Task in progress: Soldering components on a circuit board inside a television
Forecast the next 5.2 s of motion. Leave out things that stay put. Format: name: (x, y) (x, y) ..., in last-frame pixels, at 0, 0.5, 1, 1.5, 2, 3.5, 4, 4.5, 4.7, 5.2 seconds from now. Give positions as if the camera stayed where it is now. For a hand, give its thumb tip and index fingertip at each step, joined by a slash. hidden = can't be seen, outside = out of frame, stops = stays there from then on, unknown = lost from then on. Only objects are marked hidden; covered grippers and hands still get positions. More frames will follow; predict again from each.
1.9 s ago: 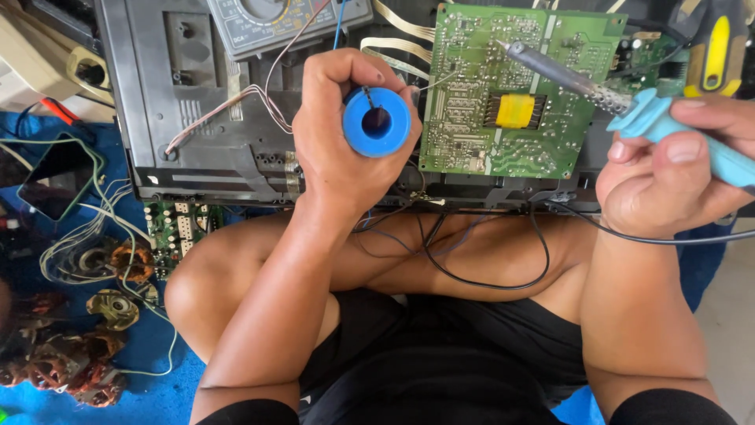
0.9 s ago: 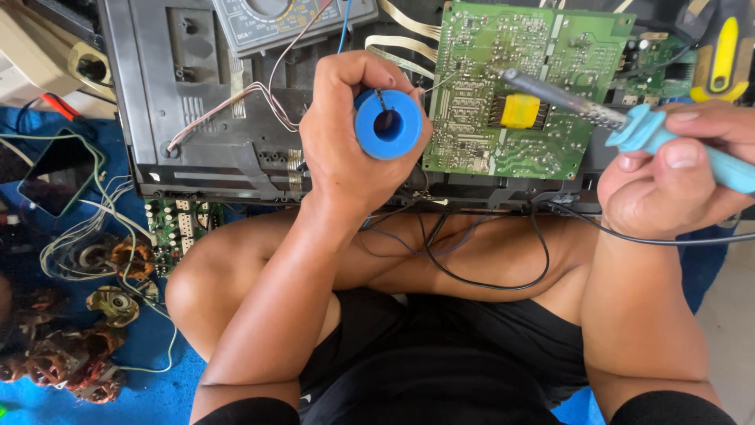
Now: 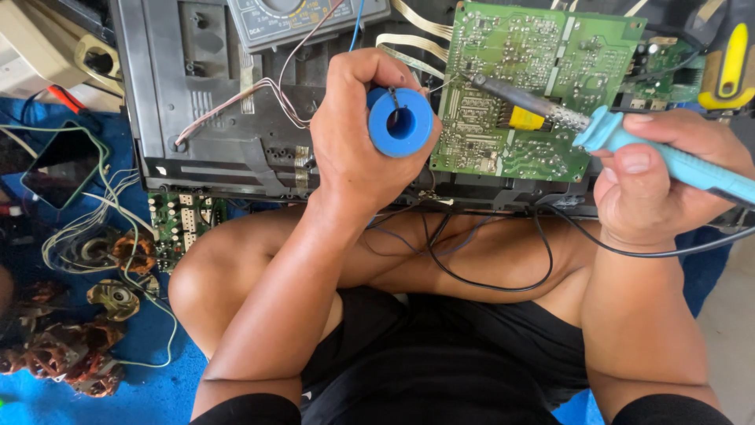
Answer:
blue solder wire spool: (400, 122) (402, 121) (407, 121) (408, 121) (409, 122) (411, 121) (419, 122) (405, 116) stops
soldering iron with light blue handle: (602, 130) (601, 129) (601, 129) (602, 129) (600, 131) (599, 129) (600, 128) (615, 129) stops
left hand: (431, 111)/(394, 82) (431, 114)/(395, 83) (434, 118)/(401, 82) (435, 120)/(403, 84) (435, 120)/(404, 83) (434, 113)/(405, 81) (439, 106)/(414, 78) (435, 101)/(396, 77) stops
right hand: (636, 148)/(644, 130) (637, 149)/(640, 128) (636, 148)/(639, 127) (637, 146)/(642, 126) (638, 149)/(641, 128) (638, 148)/(641, 127) (638, 146)/(642, 125) (653, 135)/(656, 131) (654, 138)/(655, 131) (662, 138)/(661, 131)

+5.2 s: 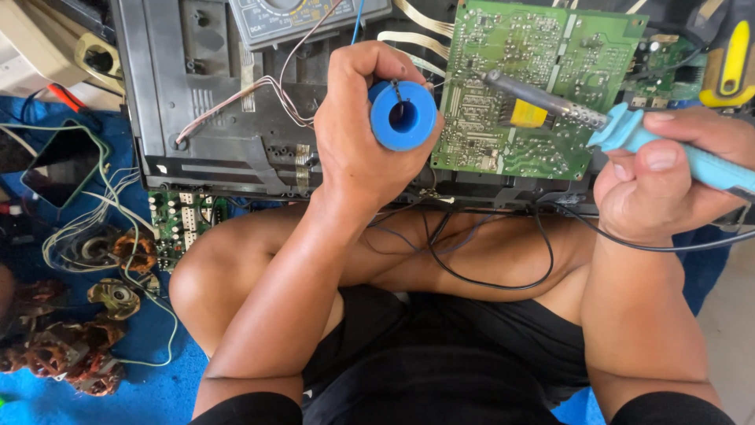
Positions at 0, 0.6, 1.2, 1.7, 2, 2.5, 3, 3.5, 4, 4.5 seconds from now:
blue solder wire spool: (402, 114) (403, 119) (410, 126) (381, 113) (369, 104) (377, 104) (401, 108) (401, 105) (398, 103) (410, 101)
soldering iron with light blue handle: (618, 129) (657, 125) (667, 124) (666, 124) (665, 125) (677, 122) (671, 120) (642, 122) (647, 117) (675, 113)
left hand: (434, 110)/(397, 78) (430, 111)/(398, 78) (437, 116)/(412, 84) (418, 96)/(384, 72) (407, 87)/(370, 64) (417, 82)/(373, 66) (412, 117)/(393, 67) (414, 110)/(391, 67) (409, 110)/(389, 64) (427, 95)/(400, 63)
right hand: (663, 136)/(661, 129) (716, 144)/(697, 135) (720, 143)/(701, 129) (707, 151)/(704, 156) (702, 153)/(700, 155) (721, 143)/(703, 123) (710, 145)/(706, 147) (693, 136)/(680, 128) (700, 130)/(683, 123) (712, 142)/(707, 147)

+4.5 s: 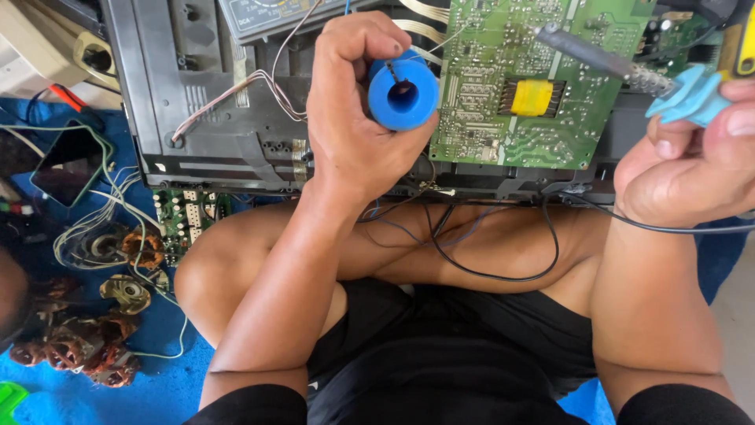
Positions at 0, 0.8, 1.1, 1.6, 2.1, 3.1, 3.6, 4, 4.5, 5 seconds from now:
blue solder wire spool: (402, 93) (431, 95) (434, 95) (436, 97) (439, 98) (434, 101) (462, 103) (466, 100) (465, 98) (451, 88)
soldering iron with light blue handle: (687, 97) (654, 100) (647, 102) (641, 102) (642, 102) (657, 105) (659, 106) (651, 103) stops
left hand: (420, 86)/(389, 53) (443, 94)/(427, 54) (440, 99)/(427, 57) (445, 97)/(430, 56) (447, 99)/(433, 58) (445, 92)/(425, 59) (463, 94)/(461, 62) (471, 97)/(462, 59) (471, 96)/(459, 57) (456, 85)/(442, 48)
right hand: (726, 127)/(720, 132) (707, 116)/(696, 106) (700, 115)/(690, 105) (691, 110)/(680, 104) (692, 111)/(681, 105) (713, 119)/(698, 111) (717, 117)/(700, 109) (706, 109)/(689, 108) stops

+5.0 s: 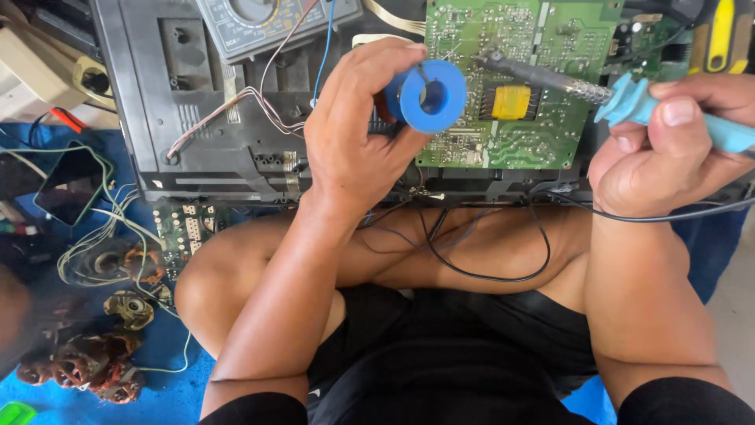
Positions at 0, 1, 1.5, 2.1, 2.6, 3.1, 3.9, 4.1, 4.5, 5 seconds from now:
blue solder wire spool: (428, 96) (437, 103) (445, 102) (435, 96) (423, 90) (337, 148) (347, 239) (433, 267) (551, 367) (540, 332)
soldering iron with light blue handle: (626, 102) (630, 102) (627, 102) (629, 101) (649, 101) outside outside outside (710, 372) (695, 397)
left hand: (434, 93)/(416, 59) (442, 98)/(434, 62) (444, 99)/(438, 63) (434, 90)/(422, 55) (435, 94)/(407, 49) (371, 143)/(352, 111) (385, 223)/(373, 223) (456, 254)/(468, 250) (554, 333)/(644, 372) (529, 321)/(610, 313)
right hand: (679, 102)/(665, 102) (687, 105)/(673, 107) (681, 100)/(665, 103) (687, 103)/(672, 103) (709, 109)/(691, 105) outside outside outside outside/(734, 381) (733, 424)/(716, 411)

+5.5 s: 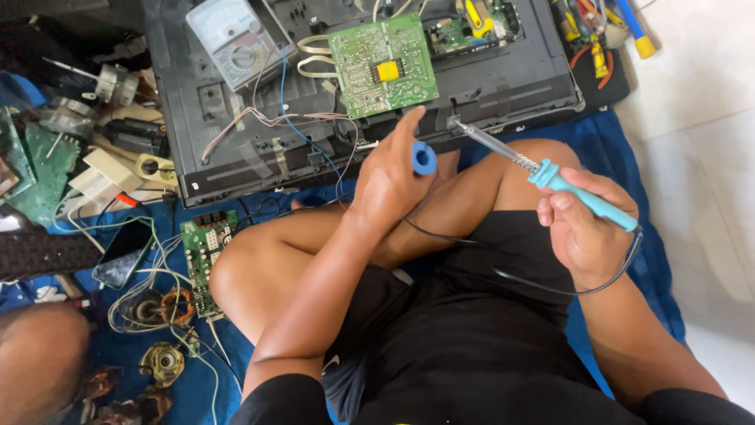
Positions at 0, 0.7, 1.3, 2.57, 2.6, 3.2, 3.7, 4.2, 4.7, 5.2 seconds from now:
blue solder wire spool: (422, 158) (425, 182) (423, 183) (323, 49) (324, 49) (327, 49) (330, 51) (333, 54) (328, 52) (336, 55)
soldering iron with light blue handle: (546, 176) (532, 186) (518, 173) (453, 56) (451, 60) (437, 65) stops
left hand: (424, 167)/(420, 110) (432, 184)/(447, 132) (459, 196)/(441, 148) (329, 50)/(315, 34) (329, 50)/(315, 34) (333, 50)/(319, 33) (333, 52)/(321, 36) stops
right hand: (558, 196)/(567, 176) (532, 214)/(546, 202) (480, 215)/(515, 226) (467, 50)/(474, 52) (465, 53)/(472, 57) (453, 62)/(455, 60) (452, 60)/(456, 59) (453, 61)/(456, 60) (457, 60)/(460, 60) (450, 57)/(456, 59)

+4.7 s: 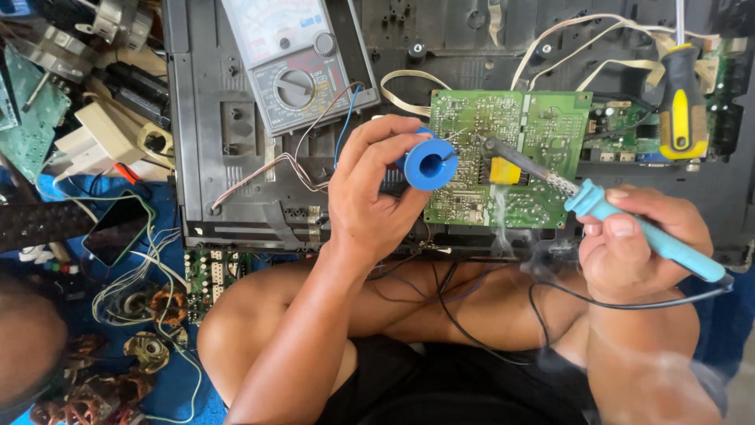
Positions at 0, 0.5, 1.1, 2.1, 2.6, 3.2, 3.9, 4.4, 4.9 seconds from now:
blue solder wire spool: (429, 163) (439, 167) (435, 167) (384, 154) outside outside outside outside outside
soldering iron with light blue handle: (587, 198) (582, 197) (582, 198) (613, 204) (495, 323) (403, 388) outside outside outside
left hand: (434, 163)/(423, 141) (439, 163)/(432, 142) (440, 165)/(427, 141) (400, 154)/(378, 135) outside (4, 301)/outside outside outside outside
right hand: (620, 214)/(620, 202) (614, 212)/(615, 200) (615, 215)/(614, 200) (657, 225)/(650, 208) (547, 401)/(537, 331) outside/(432, 414) outside outside outside

